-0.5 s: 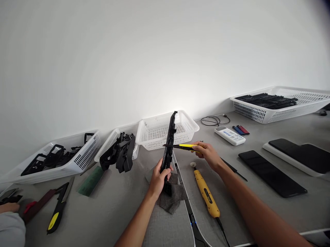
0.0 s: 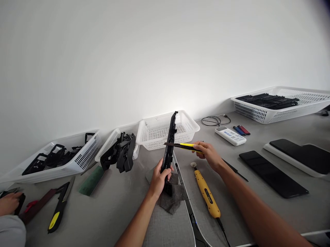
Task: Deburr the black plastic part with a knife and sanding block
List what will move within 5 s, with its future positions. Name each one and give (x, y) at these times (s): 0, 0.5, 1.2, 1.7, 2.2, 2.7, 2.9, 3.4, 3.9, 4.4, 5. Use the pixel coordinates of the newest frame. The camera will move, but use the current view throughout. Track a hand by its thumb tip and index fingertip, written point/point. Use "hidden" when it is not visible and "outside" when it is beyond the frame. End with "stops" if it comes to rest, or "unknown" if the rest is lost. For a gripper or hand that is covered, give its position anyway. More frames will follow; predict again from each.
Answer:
long black plastic part: (170, 147) (170, 147) (170, 147) (169, 146) (169, 147) (173, 146) (174, 144) (166, 138) stops
yellow and black utility knife: (187, 146) (189, 144) (189, 142) (183, 151) (191, 140) (192, 139) (192, 139) (186, 147) (185, 148) (189, 141) (189, 141)
left hand: (171, 168)/(172, 167) (171, 168)/(172, 167) (172, 168)/(172, 167) (171, 168)/(172, 166) (173, 171)/(173, 161) (178, 174)/(169, 154) (180, 174)/(176, 162) (174, 166)/(173, 166) (173, 165)/(172, 164) (174, 166)/(170, 161) (174, 166)/(170, 161)
right hand: (193, 145)/(193, 149) (194, 143)/(193, 146) (194, 143)/(193, 145) (189, 148)/(190, 152) (197, 139)/(196, 144) (199, 138)/(198, 145) (199, 138)/(199, 145) (189, 147)/(192, 151) (188, 149)/(191, 152) (191, 143)/(197, 149) (191, 144)/(197, 150)

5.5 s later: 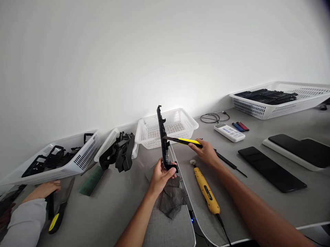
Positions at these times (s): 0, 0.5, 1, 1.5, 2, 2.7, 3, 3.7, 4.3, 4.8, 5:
long black plastic part: (164, 139) (162, 138) (161, 135) (161, 134) (162, 135) (164, 135) (164, 134) (153, 136) stops
yellow and black utility knife: (186, 141) (181, 148) (180, 150) (181, 149) (180, 152) (181, 147) (179, 150) (178, 153) (177, 153) (180, 149) (180, 150)
left hand: (176, 168)/(170, 159) (177, 168)/(174, 161) (171, 163)/(171, 159) (169, 162)/(169, 159) (166, 161)/(167, 158) (157, 158)/(155, 149) (149, 156)/(149, 148) (151, 158)/(148, 152) (155, 158)/(150, 154) stops
right hand: (188, 143)/(194, 149) (185, 148)/(190, 153) (184, 150)/(191, 155) (184, 149)/(191, 154) (184, 151)/(192, 155) (185, 149)/(192, 154) (183, 153)/(191, 157) (185, 153)/(192, 157) stops

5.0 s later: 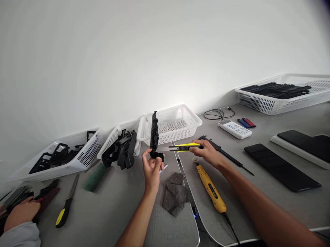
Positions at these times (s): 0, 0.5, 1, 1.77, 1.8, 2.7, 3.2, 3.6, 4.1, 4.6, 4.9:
long black plastic part: (154, 135) (154, 134) (156, 134) (158, 135) (158, 135) (159, 133) (162, 133) stops
left hand: (158, 156)/(152, 152) (161, 156)/(153, 150) (164, 157)/(151, 145) (166, 159)/(153, 145) (166, 159)/(152, 145) (169, 159)/(162, 150) (166, 158)/(165, 159) (160, 155)/(166, 162) (167, 158)/(165, 158) (168, 159)/(167, 157) (167, 157)/(169, 158)

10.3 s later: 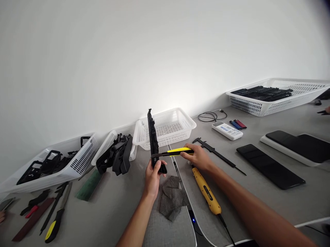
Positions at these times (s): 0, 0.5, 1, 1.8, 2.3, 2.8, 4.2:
yellow and black utility knife: (175, 152) (177, 153) (177, 153) (179, 147) stops

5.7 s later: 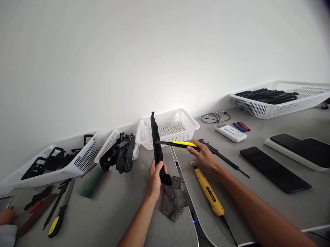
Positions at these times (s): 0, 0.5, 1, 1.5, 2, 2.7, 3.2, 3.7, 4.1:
long black plastic part: (157, 146) (162, 148) (164, 153) (165, 153) (164, 156) (160, 164) stops
yellow and black utility knife: (180, 144) (180, 150) (180, 156) (185, 145) (183, 147) (180, 155) (183, 147) stops
left hand: (162, 161)/(164, 168) (163, 161)/(169, 161) (161, 160)/(166, 157) (161, 160)/(165, 153) (159, 159)/(162, 154) (157, 158)/(165, 168) (157, 158)/(168, 152) stops
right hand: (187, 147)/(186, 149) (184, 153)/(189, 156) (182, 157)/(190, 160) (187, 147)/(191, 152) (186, 149)/(191, 154) (183, 155)/(193, 159) (185, 148)/(194, 155) stops

